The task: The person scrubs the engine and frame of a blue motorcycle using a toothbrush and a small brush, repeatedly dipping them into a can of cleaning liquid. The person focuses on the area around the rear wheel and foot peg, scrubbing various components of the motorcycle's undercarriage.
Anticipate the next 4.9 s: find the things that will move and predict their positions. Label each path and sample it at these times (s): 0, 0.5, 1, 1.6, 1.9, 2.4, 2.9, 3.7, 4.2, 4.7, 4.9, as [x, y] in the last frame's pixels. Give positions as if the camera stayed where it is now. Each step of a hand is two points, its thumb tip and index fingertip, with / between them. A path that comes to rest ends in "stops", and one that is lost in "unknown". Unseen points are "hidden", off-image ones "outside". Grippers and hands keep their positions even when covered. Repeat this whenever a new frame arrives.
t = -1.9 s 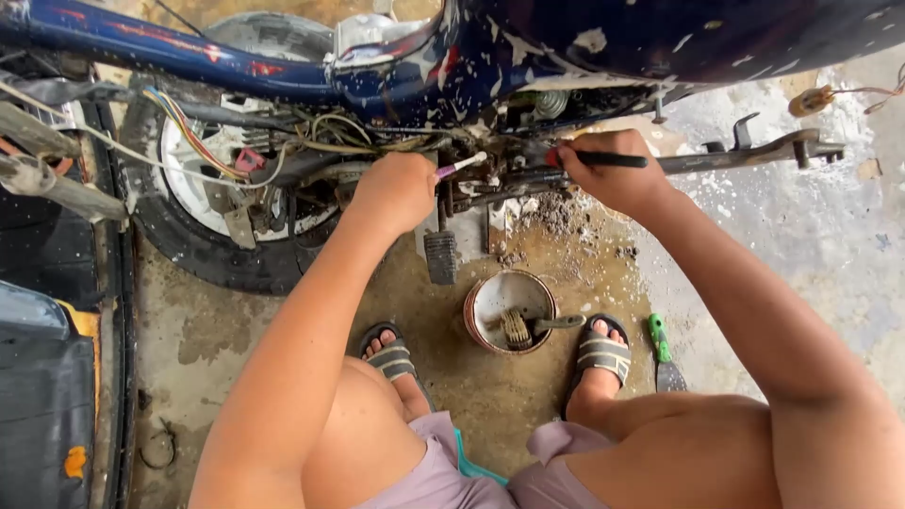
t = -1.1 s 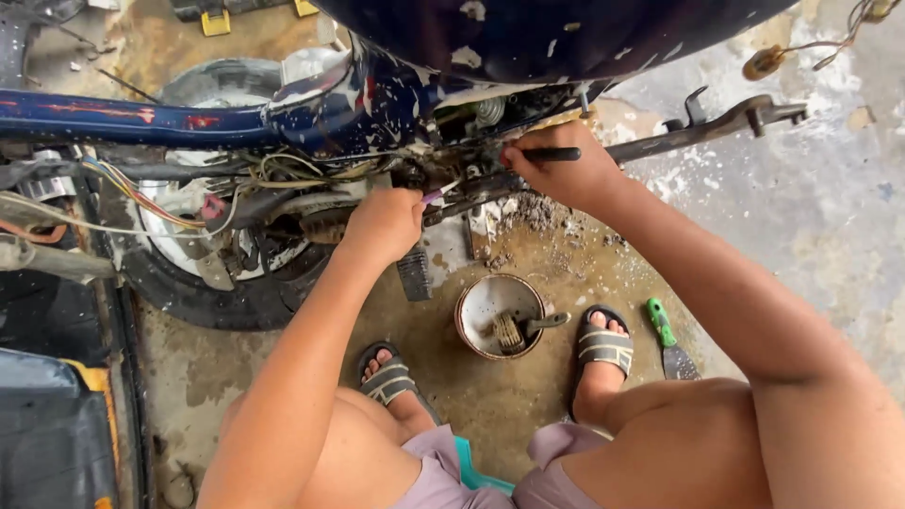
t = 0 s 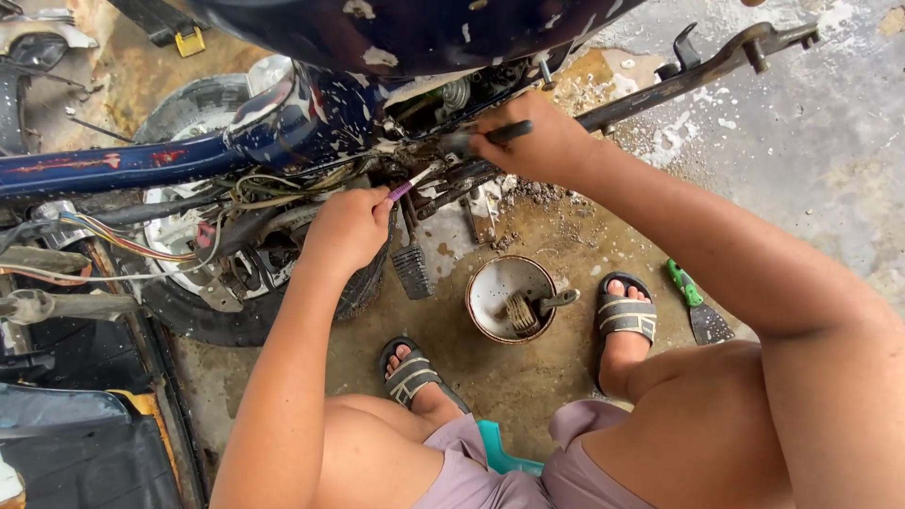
purple and white toothbrush: [406, 185] [406, 183] [402, 188] [401, 184] [398, 188] [400, 190] [393, 193] stops
left hand: [386, 200]/[387, 190] [385, 199]/[384, 186] [381, 205]/[381, 195] [379, 204]/[382, 192] [376, 206]/[376, 196] [382, 211]/[380, 200] [377, 211]/[380, 201] [366, 214]/[373, 203] [369, 213]/[378, 213] [376, 218]/[381, 208] [370, 221]/[376, 212]
right hand: [472, 139]/[479, 153] [480, 137]/[481, 143] [480, 135]/[500, 161] [471, 149]/[479, 162] [474, 137]/[481, 148] [482, 142]/[499, 161] [475, 144]/[485, 152] [466, 141]/[472, 148] [473, 135]/[493, 157] [469, 135]/[478, 150] [465, 142]/[471, 142]

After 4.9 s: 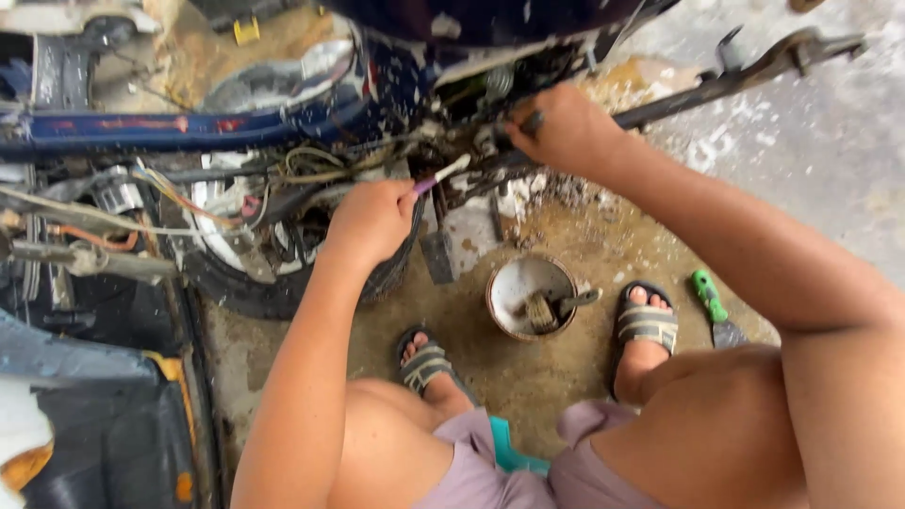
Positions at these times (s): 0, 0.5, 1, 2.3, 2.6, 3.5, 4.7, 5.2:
purple and white toothbrush: [431, 180] [402, 207] [301, 278] [354, 277] [426, 286] [343, 270] [353, 254] [374, 222]
small black brush with red collar: [526, 126] [538, 114] [468, 132] [531, 300] [553, 280] [547, 267] [493, 208] [496, 210]
left hand: [409, 196]/[415, 191] [379, 226]/[390, 223] [292, 310]/[297, 332] [332, 303]/[343, 317] [397, 305]/[401, 319] [302, 308]/[329, 274] [319, 295]/[347, 265] [346, 254]/[366, 255]
right hand: [507, 129]/[512, 131] [518, 123]/[532, 127] [446, 149]/[458, 148] [524, 312]/[522, 304] [545, 295]/[543, 288] [532, 269]/[527, 281] [475, 190]/[467, 166] [479, 191]/[470, 172]

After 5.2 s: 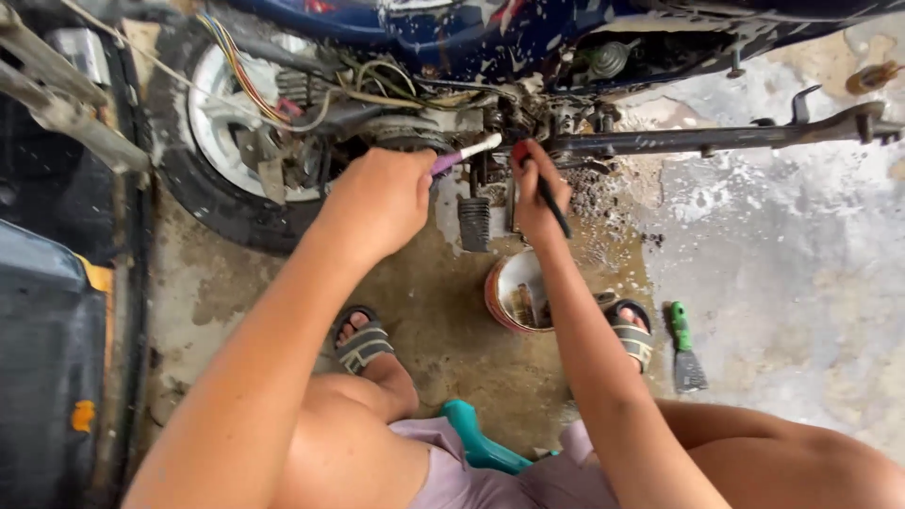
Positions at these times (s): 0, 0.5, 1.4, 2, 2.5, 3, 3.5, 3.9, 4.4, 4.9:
purple and white toothbrush: [457, 156] [471, 142] [470, 147] [469, 145] [463, 156] [457, 156] [453, 159] [454, 159] [443, 158] [433, 163]
small black brush with red collar: [543, 188] [528, 191] [530, 196] [541, 199] [528, 201] [538, 201] [540, 194] [532, 192] [537, 187] [535, 271]
left hand: [421, 181]/[432, 191] [433, 163]/[446, 169] [435, 166]/[445, 181] [427, 169]/[435, 187] [426, 175]/[435, 185] [417, 179]/[432, 198] [417, 177]/[427, 189] [418, 176]/[423, 197] [409, 178]/[420, 186] [395, 179]/[412, 163]
right hand: [533, 164]/[528, 143] [518, 172]/[512, 153] [513, 172]/[508, 153] [524, 172]/[518, 154] [518, 177]/[514, 159] [529, 177]/[523, 157] [532, 166]/[530, 150] [531, 166]/[528, 150] [531, 170]/[523, 160] [525, 270]/[540, 280]

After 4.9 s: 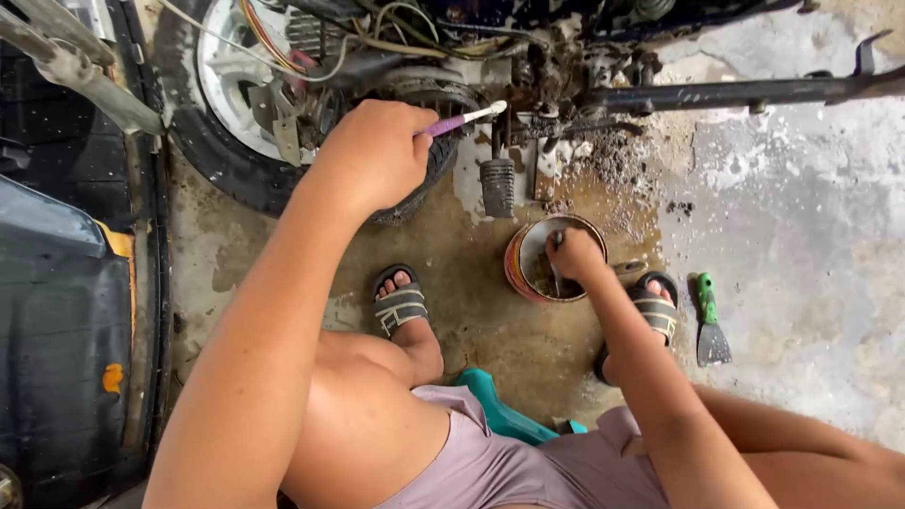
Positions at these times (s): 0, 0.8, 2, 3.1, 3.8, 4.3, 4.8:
purple and white toothbrush: [460, 120] [461, 101] [444, 99] [458, 93] stops
small black brush with red collar: [557, 242] [568, 105] [565, 109] [562, 121] [563, 110] [571, 118] [563, 112]
left hand: [419, 137]/[437, 121] [423, 121]/[438, 120] [412, 125]/[418, 144] [422, 126]/[432, 128] [421, 127]/[433, 129] [416, 135]/[426, 145] [423, 126]/[425, 143]
right hand: [547, 241]/[562, 251] [543, 92]/[533, 82] [576, 111]/[546, 121] [574, 106]/[535, 116] [525, 101]/[517, 105] [574, 122]/[553, 132] [576, 109]/[561, 134]

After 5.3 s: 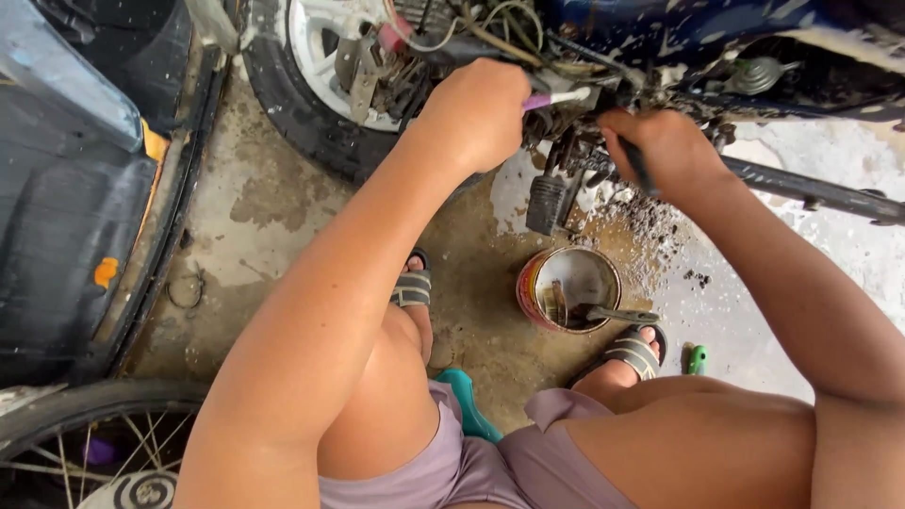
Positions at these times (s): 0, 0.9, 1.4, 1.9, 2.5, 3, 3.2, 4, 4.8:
purple and white toothbrush: [549, 99] [545, 101] [545, 99] [549, 102] [550, 101] [559, 97] [561, 96] [557, 139] [598, 127]
small black brush with red collar: [629, 150] [646, 140] [647, 137] [648, 140] [636, 137] [659, 130] [653, 131] [598, 296] [598, 299]
left hand: [503, 121]/[504, 133] [500, 123]/[505, 135] [497, 120]/[502, 135] [503, 122]/[504, 137] [505, 122]/[507, 133] [514, 115]/[518, 128] [512, 120]/[520, 129] [526, 145]/[531, 137] [563, 129]/[575, 127]
right hand: [618, 141]/[603, 140] [623, 129]/[616, 134] [612, 126]/[606, 133] [607, 126]/[596, 113] [612, 129]/[603, 132] [608, 121]/[603, 114] [612, 122]/[606, 116] [583, 301]/[581, 289] [591, 303]/[582, 295]

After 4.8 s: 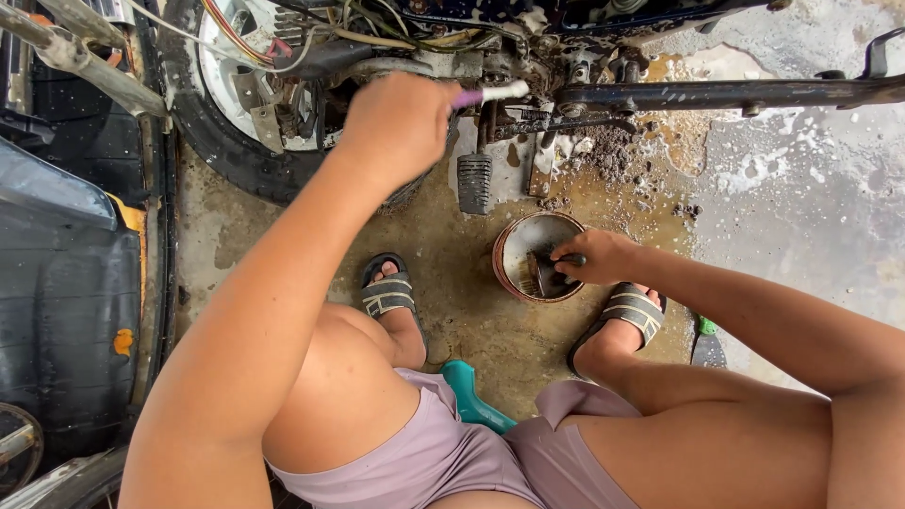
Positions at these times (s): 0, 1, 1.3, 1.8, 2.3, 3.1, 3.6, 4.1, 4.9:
purple and white toothbrush: [481, 95] [497, 89] [492, 88] [483, 96] [478, 93] [478, 96] [477, 96] [485, 100] [483, 119]
small black brush with red collar: [566, 260] [558, 250] [565, 252] [559, 247] [575, 198] [580, 191] [559, 211] [578, 82] [604, 164]
left hand: [442, 109]/[462, 101] [491, 145]/[484, 100] [483, 142]/[481, 96] [474, 141]/[475, 105] [468, 149]/[468, 105] [466, 144]/[467, 103] [466, 149]/[469, 109] [476, 150]/[480, 100] [473, 173]/[471, 130]
right hand: [558, 266]/[552, 260] [550, 255]/[543, 248] [554, 256]/[549, 252] [554, 255]/[552, 250] [569, 202]/[554, 199] [563, 194]/[560, 206] [549, 216]/[541, 214] [563, 94]/[554, 75] [597, 182]/[576, 168]

